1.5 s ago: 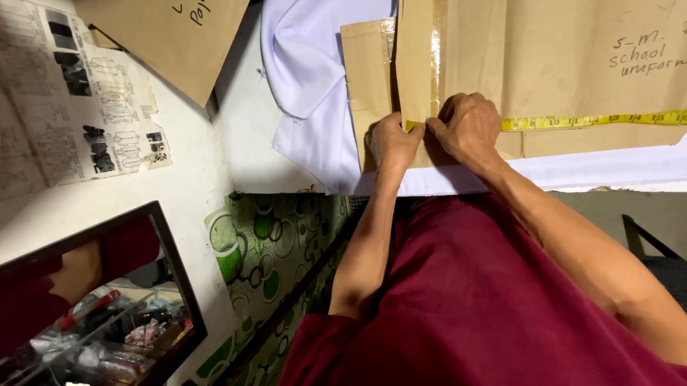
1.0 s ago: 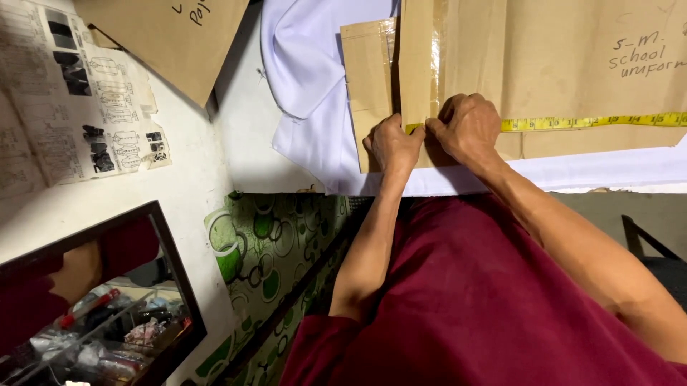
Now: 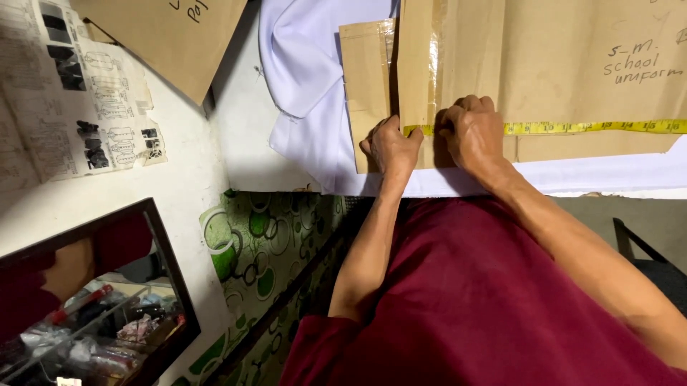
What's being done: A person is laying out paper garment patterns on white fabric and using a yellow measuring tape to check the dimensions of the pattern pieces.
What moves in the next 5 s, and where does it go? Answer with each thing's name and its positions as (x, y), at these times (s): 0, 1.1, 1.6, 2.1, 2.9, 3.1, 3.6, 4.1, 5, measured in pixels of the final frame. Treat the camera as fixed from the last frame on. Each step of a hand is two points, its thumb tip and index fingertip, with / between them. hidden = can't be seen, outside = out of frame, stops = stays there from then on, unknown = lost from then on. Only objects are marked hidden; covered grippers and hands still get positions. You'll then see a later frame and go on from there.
yellow measuring tape: (569, 128) (583, 133) (579, 138) (584, 149) (594, 148) (592, 148) (669, 145) (626, 143) (602, 147)
brown paper pattern marked school uniform: (580, 64) (586, 62) (587, 60) (593, 62) (622, 49) (626, 45) (627, 60) (620, 59) (631, 54)
left hand: (416, 134)/(405, 132) (416, 135)/(405, 138) (421, 136)/(416, 142) (421, 144)/(422, 135) (435, 123)/(432, 83) (433, 99)/(431, 52) (431, 29)/outside (404, 55)/(404, 51) (429, 84)/(430, 91)
right hand: (445, 133)/(447, 126) (465, 174)/(452, 155) (462, 148)/(428, 129) (436, 121)/(447, 129) (443, 119)/(451, 123) (446, 121)/(452, 123) (447, 118)/(453, 122) (446, 119)/(453, 123) (451, 123)/(460, 128)

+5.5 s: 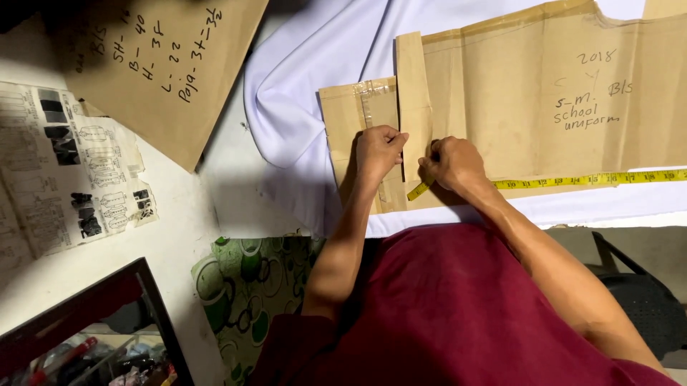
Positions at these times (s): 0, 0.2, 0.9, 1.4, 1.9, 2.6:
yellow measuring tape: (558, 181) (559, 182) (558, 172) (614, 180) outside outside
brown paper pattern marked school uniform: (569, 103) (569, 100) (559, 99) (575, 105) (540, 118) (519, 146)
left hand: (404, 137)/(403, 140) (399, 114)/(399, 117) (399, 54)/(395, 68) (408, 69)/(393, 76) (381, 119)/(377, 115) (366, 137)/(351, 152)
right hand: (426, 163)/(433, 167) (425, 164)/(433, 167) (423, 161)/(399, 136) (434, 194)/(404, 177) (539, 188)/(540, 173) (618, 135)/outside

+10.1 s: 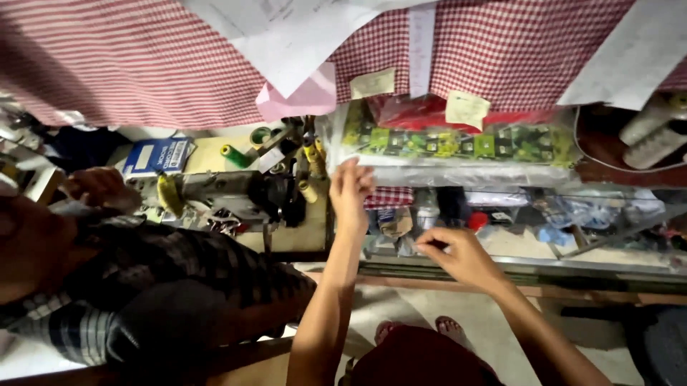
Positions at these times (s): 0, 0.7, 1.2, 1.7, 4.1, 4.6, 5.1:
small metal pins: (415, 244) (400, 251) hidden hidden hidden hidden hidden
left hand: (349, 160)/(353, 160) (384, 233)/(383, 228) (332, 373)/(329, 375) outside (439, 385)/(439, 383) outside outside
right hand: (417, 249)/(415, 246) (403, 254)/(400, 250) (260, 211)/(261, 208) (183, 179)/(180, 176) unknown

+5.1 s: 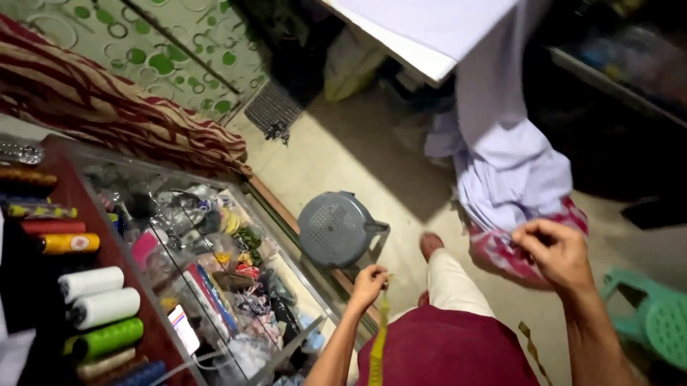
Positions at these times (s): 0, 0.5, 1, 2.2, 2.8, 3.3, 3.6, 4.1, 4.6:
left hand: (385, 274)/(388, 273) (326, 218)/(330, 211) (268, 95)/(270, 99) outside outside outside outside outside outside
right hand: (517, 234)/(516, 236) outside/(432, 2) outside outside outside outside outside outside outside

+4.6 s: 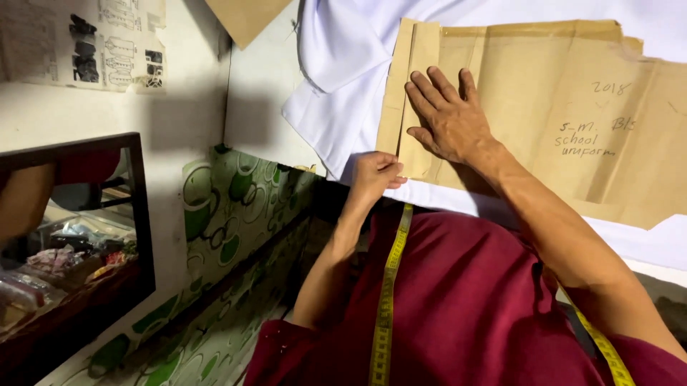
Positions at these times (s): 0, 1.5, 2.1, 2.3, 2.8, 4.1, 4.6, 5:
brown paper pattern marked school uniform: (569, 120) (595, 126) (585, 125) (587, 123) (581, 129) (588, 128) (584, 125) (582, 125)
small metal pins: (675, 109) hidden hidden (619, 145) (465, 110) (427, 103) (435, 105) (432, 105)
left hand: (404, 165)/(401, 164) (428, 113)/(401, 128) (420, 112)/(406, 121) (420, 111)/(408, 119) (409, 102)/(407, 99) (418, 108)/(424, 110) stops
right hand: (409, 129)/(408, 84) outside/(686, 143) outside (627, 133)/(635, 131) (465, 119)/(467, 103) (426, 117)/(427, 111) (438, 113)/(437, 109) (432, 113)/(433, 110)

